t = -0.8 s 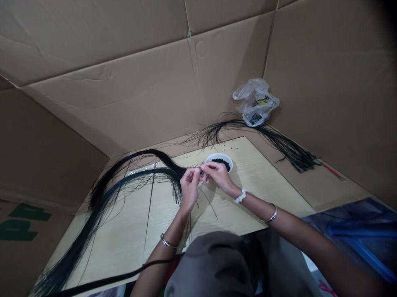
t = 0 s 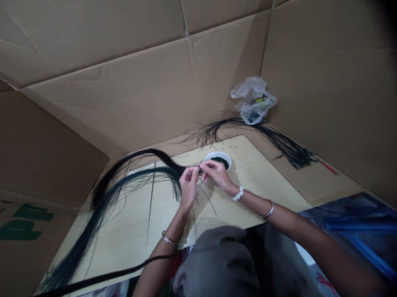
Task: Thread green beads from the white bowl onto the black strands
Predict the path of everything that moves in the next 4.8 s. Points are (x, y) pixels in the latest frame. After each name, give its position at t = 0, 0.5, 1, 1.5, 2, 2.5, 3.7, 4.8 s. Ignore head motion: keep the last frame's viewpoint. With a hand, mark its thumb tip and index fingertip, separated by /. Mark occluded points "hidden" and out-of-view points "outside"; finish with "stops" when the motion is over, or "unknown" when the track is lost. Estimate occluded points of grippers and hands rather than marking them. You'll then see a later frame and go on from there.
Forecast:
right hand: (200, 165)/(200, 168) (202, 164)/(201, 167) (203, 163)/(202, 164) (202, 166)/(201, 168) (203, 165)/(202, 168) (219, 161)/(218, 163) (213, 161)/(214, 163) (208, 163)/(207, 162)

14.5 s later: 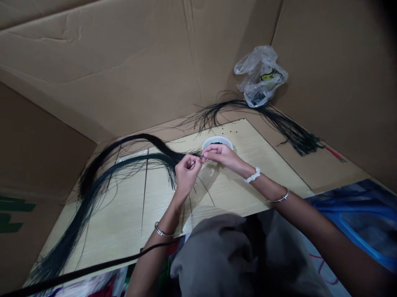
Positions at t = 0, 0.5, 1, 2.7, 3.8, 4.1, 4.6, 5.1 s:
right hand: (202, 156)/(202, 156) (202, 155)/(203, 158) (202, 157)/(203, 159) (216, 144)/(214, 146) (211, 147)/(208, 147) stops

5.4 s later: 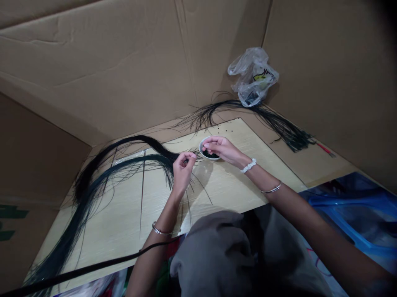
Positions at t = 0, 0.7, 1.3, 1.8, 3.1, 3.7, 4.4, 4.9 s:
right hand: (204, 146)/(203, 145) (202, 150)/(200, 149) (203, 150)/(200, 149) (202, 151)/(200, 149) (199, 154)/(201, 157) (200, 153)/(202, 157) (214, 153)/(213, 155) (212, 152)/(211, 154)

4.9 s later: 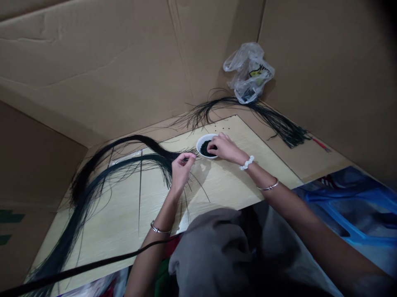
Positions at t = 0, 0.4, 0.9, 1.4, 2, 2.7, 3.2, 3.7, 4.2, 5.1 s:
right hand: (209, 150)/(208, 152) (200, 149)/(199, 150) (200, 149)/(199, 150) (200, 148)/(200, 151) (201, 150)/(199, 152) (200, 146)/(197, 148) stops

